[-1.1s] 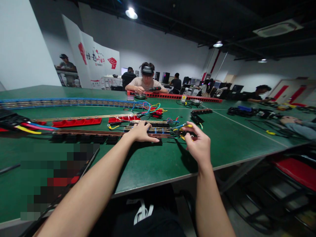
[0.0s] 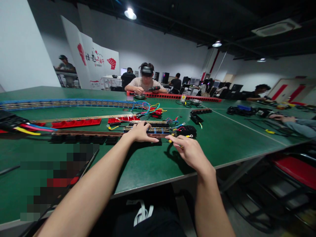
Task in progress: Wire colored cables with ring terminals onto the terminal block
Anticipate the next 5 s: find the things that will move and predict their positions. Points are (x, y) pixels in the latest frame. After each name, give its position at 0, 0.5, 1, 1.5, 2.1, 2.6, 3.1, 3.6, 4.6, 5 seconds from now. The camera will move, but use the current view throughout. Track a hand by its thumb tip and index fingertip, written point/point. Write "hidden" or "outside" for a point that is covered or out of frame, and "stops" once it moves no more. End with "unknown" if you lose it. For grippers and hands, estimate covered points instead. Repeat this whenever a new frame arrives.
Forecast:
yellow-handled pliers: (172, 138) (171, 141) (173, 139) (176, 136) (183, 131) (191, 134) (186, 135) (182, 140) (174, 145) (176, 146)
right hand: (177, 144)/(166, 137) (181, 148)/(165, 144) (181, 145)/(167, 139) (176, 141)/(172, 131) (187, 131)/(186, 123) (197, 136)/(197, 124) (189, 135)/(189, 128) (181, 147)/(180, 134) (185, 155)/(165, 149) (179, 155)/(167, 142)

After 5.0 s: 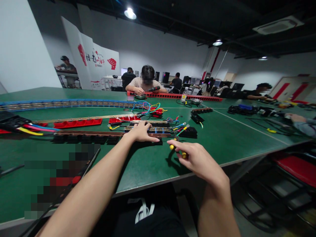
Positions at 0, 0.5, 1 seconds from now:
yellow-handled pliers: (176, 145) (185, 135) (184, 134)
right hand: (180, 154)/(167, 142) (181, 139)/(181, 128) (186, 136)/(185, 127)

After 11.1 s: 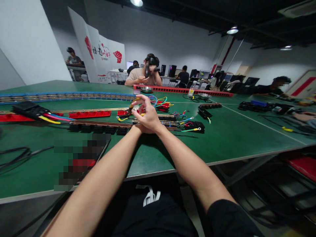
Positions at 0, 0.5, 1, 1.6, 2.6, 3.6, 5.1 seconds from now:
yellow-handled pliers: (131, 108) (182, 99) (193, 104) (188, 104) (188, 105) (185, 107) (172, 118)
right hand: (132, 111)/(135, 97) (185, 94)/(187, 90) (196, 99)/(197, 96) (183, 105)/(187, 101) (186, 103)/(185, 101) (182, 111)/(183, 104) (176, 120)/(166, 118)

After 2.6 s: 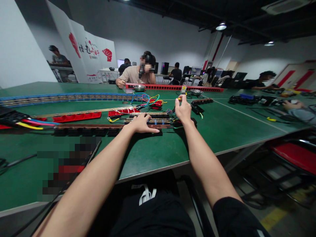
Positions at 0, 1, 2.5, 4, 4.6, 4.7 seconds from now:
yellow-handled pliers: (180, 101) (176, 104) (165, 116) (184, 105) (183, 101) (184, 100)
right hand: (177, 100)/(177, 98) (174, 108)/(175, 101) (169, 118)/(159, 116) (183, 106)/(184, 101) (180, 104)/(181, 96) (182, 103)/(183, 95)

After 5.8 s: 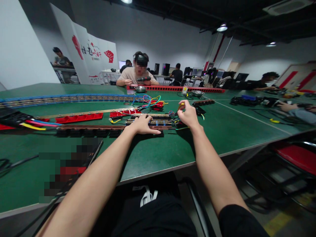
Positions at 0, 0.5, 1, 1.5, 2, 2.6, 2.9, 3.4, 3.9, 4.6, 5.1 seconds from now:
yellow-handled pliers: (181, 107) (180, 111) (174, 115) (165, 115) (181, 108) (187, 108) (188, 109) (190, 113) (190, 113) (181, 108) (189, 105)
right hand: (180, 112)/(178, 105) (178, 116)/(179, 107) (177, 119)/(169, 110) (169, 119)/(162, 113) (181, 112)/(180, 104) (190, 109)/(190, 103) (191, 108)/(192, 105) (194, 107)/(195, 109) (195, 109)/(194, 110) (184, 109)/(180, 104) (191, 108)/(191, 98)

